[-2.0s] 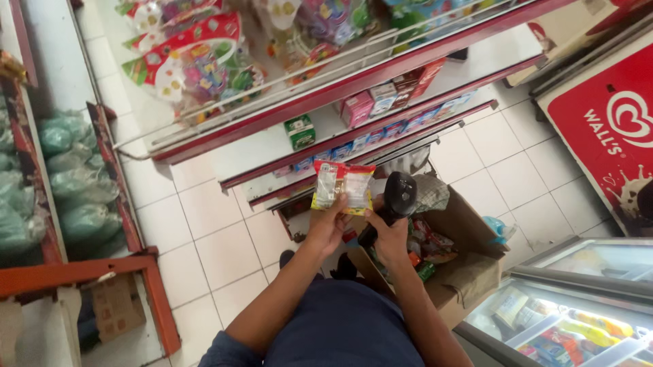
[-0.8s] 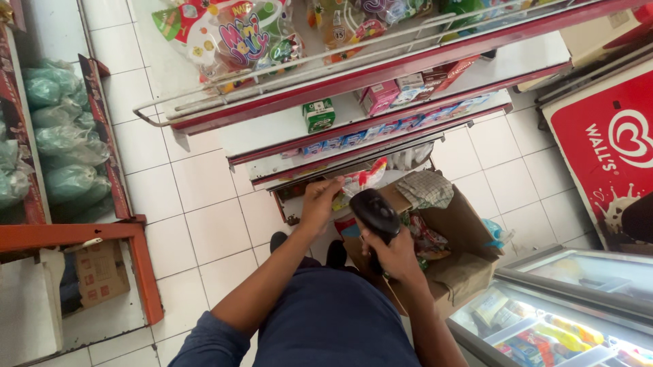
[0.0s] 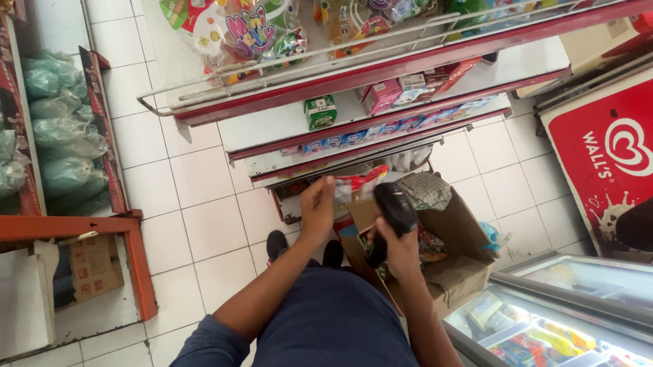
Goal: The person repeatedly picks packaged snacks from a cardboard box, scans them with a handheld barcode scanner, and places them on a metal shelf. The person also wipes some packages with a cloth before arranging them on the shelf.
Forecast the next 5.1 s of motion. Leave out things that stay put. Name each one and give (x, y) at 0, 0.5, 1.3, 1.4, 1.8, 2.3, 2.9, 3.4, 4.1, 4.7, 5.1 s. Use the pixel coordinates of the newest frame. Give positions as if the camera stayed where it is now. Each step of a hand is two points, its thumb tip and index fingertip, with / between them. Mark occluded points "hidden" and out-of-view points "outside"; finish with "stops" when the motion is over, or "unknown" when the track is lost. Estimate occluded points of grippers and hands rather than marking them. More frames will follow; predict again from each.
black handheld barcode scanner: (393, 213) (419, 191) (396, 196) (410, 188) (470, 171) (507, 165) (498, 146) (478, 148) (456, 136) (438, 113) (477, 85)
yellow and green jelly packet: (357, 185) (360, 204) (338, 169) (359, 158) (427, 135) (466, 104) (464, 98) (435, 104) (398, 78) (416, 34) (459, 14)
left hand: (332, 176)/(337, 197) (337, 228)/(339, 205) (312, 170)/(317, 167) (339, 163)/(340, 153) (405, 163)/(419, 117) (444, 128)/(442, 84) (452, 133)/(463, 113) (420, 138)/(413, 114) (378, 127)/(371, 116) (383, 93)/(388, 77) (432, 92)/(451, 49)
right hand: (377, 221)/(377, 214) (384, 209)/(400, 187) (361, 196)/(370, 182) (376, 181)/(385, 170) (434, 162)/(446, 155) (472, 154)/(485, 146) (466, 141)/(484, 123) (439, 145)/(456, 122) (420, 141)/(437, 102) (412, 132)/(433, 84) (456, 102)/(501, 48)

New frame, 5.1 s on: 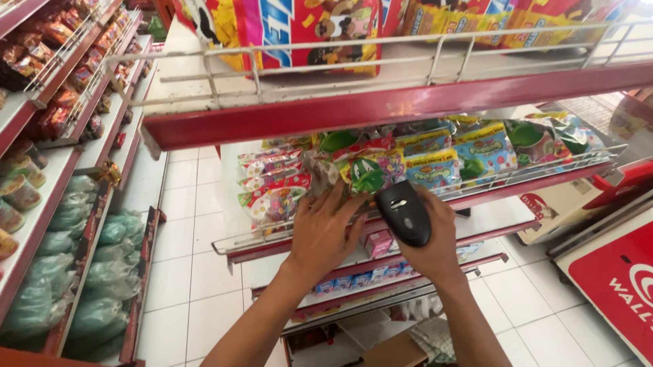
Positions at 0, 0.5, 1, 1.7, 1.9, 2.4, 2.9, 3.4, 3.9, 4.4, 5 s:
black handheld barcode scanner: (403, 213) (408, 205) (410, 227) outside outside (426, 346) (449, 353) (459, 355) (451, 339) outside outside
small jelly packet with orange and red edges: hidden hidden hidden hidden hidden hidden hidden hidden (430, 323) (428, 328) (347, 360)
left hand: (362, 219)/(364, 191) (353, 218)/(359, 187) (355, 218)/(354, 202) (411, 339)/(423, 326) (406, 337)/(419, 326) (411, 336)/(425, 328) (415, 330)/(430, 318) (413, 329)/(427, 318) (421, 326)/(420, 323) (407, 309)/(423, 335) (350, 365)/(352, 353)
right hand: (393, 226)/(411, 189) (392, 215)/(414, 179) (389, 233)/(411, 192) (444, 362)/outside (452, 366)/outside (420, 345)/(421, 347) (434, 348)/(444, 355) (446, 349)/(459, 362) (440, 334)/(439, 339) outside/(430, 361) outside

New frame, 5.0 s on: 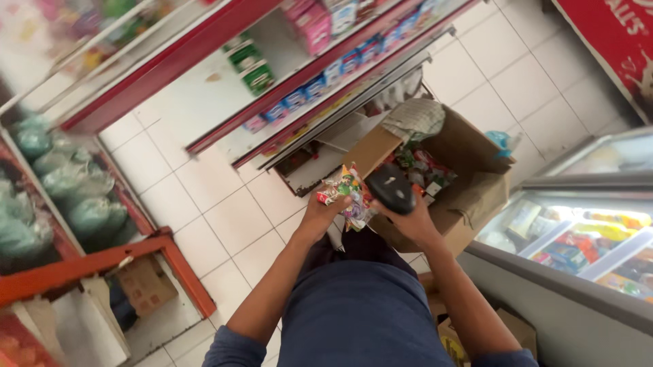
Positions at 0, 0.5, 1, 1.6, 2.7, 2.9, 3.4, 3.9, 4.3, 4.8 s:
black handheld barcode scanner: (391, 190) (350, 215) (293, 306) (333, 240) (350, 235) (360, 235) (415, 213) (431, 230) (407, 230) (375, 216)
small jelly packet with orange and red edges: (344, 194) (306, 236) (290, 243) (273, 234) (292, 236) (303, 236) (353, 217) (356, 208) (345, 207) (296, 208)
left hand: (349, 197)/(346, 185) (304, 245)/(301, 233) (282, 237)/(299, 248) (244, 256)/(270, 232) (303, 252)/(298, 234) (310, 251)/(306, 233) (367, 235)/(358, 218) (375, 218)/(369, 209) (363, 217)/(361, 208) (309, 220)/(308, 208)
right hand: (375, 205)/(383, 192) (333, 237)/(336, 229) (296, 292)/(285, 290) (311, 257)/(317, 246) (330, 250)/(334, 236) (339, 251)/(346, 238) (394, 229)/(397, 215) (419, 251)/(416, 244) (397, 251)/(396, 242) (356, 229)/(361, 215)

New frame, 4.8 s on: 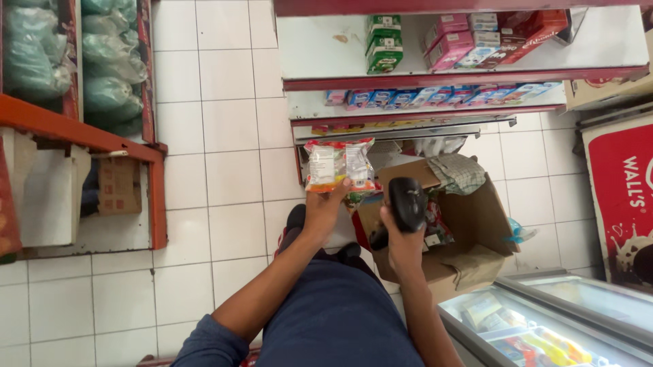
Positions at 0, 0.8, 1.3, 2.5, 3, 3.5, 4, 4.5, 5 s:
black handheld barcode scanner: (404, 207) (391, 195) (291, 210) (370, 164) (351, 163) (330, 178) (309, 186) (312, 185) (330, 123)
small jelly packet with orange and red edges: (339, 165) (292, 152) (282, 152) (311, 169) (304, 177) (298, 149) (304, 149) (305, 150) (267, 127)
small red and white jelly packet: (365, 192) (337, 149) (293, 128) (286, 132) (289, 142) (268, 124) (272, 126) (275, 126) (229, 110)
left hand: (347, 181)/(347, 172) (293, 167)/(298, 165) (279, 154)/(279, 120) (293, 157)/(301, 156) (297, 162)/(305, 164) (272, 139)/(283, 143) (275, 142)/(290, 146) (277, 143)/(288, 146) (232, 125)/(249, 129)
right hand: (382, 210)/(389, 202) (355, 173)/(366, 171) (281, 206)/(285, 183) (337, 167)/(357, 162) (323, 161)/(336, 153) (304, 182)/(312, 177) (288, 199)/(294, 196) (290, 195)/(295, 185) (313, 144)/(330, 130)

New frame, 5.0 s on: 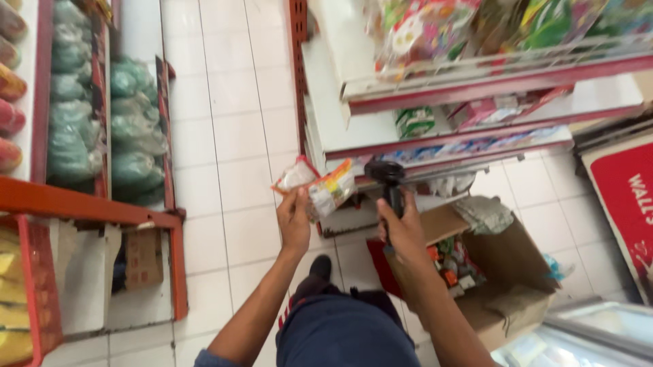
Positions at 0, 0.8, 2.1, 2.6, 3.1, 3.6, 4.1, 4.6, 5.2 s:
black handheld barcode scanner: (388, 181) (377, 146) (386, 111) stops
small jelly packet with orange and red edges: (332, 190) (334, 193) (432, 226) (442, 216) (433, 216) (446, 212) hidden hidden (468, 239)
small red and white jelly packet: (296, 176) (298, 179) (417, 200) (426, 194) (423, 194) (423, 183) (435, 207) (447, 234) (444, 234)
checkered cloth: (484, 215) (484, 215) (489, 204) (509, 208) (496, 196) (491, 196) (484, 207) (499, 201) (488, 207)
left hand: (301, 190)/(313, 192) (300, 191)/(314, 189) (420, 211)/(419, 216) (432, 203)/(430, 208) (432, 205)/(432, 215) (428, 193)/(427, 195) (442, 193)/(448, 199) (456, 205)/(456, 219) (447, 211)/(448, 226)
right hand: (379, 203)/(390, 187) (373, 163)/(388, 146) (465, 214)/(472, 209) (490, 216)/(485, 215) (471, 213)/(473, 197) (469, 212)/(473, 201) (466, 231)/(483, 214) (497, 216)/(510, 195) (497, 222)/(497, 210)

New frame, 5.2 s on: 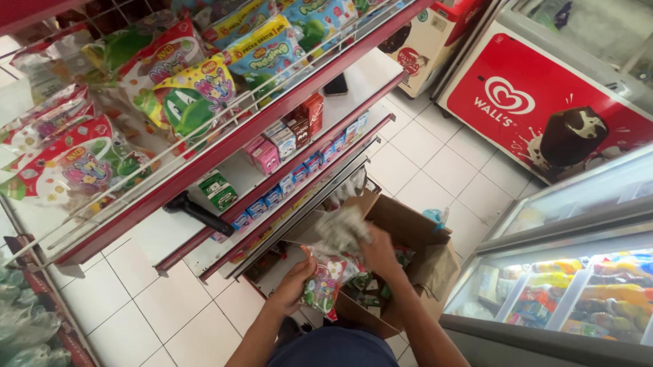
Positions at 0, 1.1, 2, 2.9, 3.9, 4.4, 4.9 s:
small jelly packet with orange and red edges: (347, 267) (338, 259) (291, 247) (227, 332) (172, 253) (138, 269) (118, 275)
small red and white jelly packet: (323, 279) (322, 267) (260, 310) outside (140, 366) (153, 356) (145, 343)
checkered cloth: (342, 230) (371, 261) (371, 261) (371, 261) hidden hidden hidden
left hand: (311, 259)/(325, 267) (309, 254)/(324, 257) (231, 302)/(265, 274) outside outside/(131, 356) (133, 353)/(103, 322) (114, 343)/(125, 344)
right hand: (357, 238)/(353, 226) (348, 265)/(345, 252) (302, 268)/(305, 267) (245, 333)/(219, 311) (187, 269)/(205, 256) (189, 283)/(171, 267) (173, 288)/(162, 277)

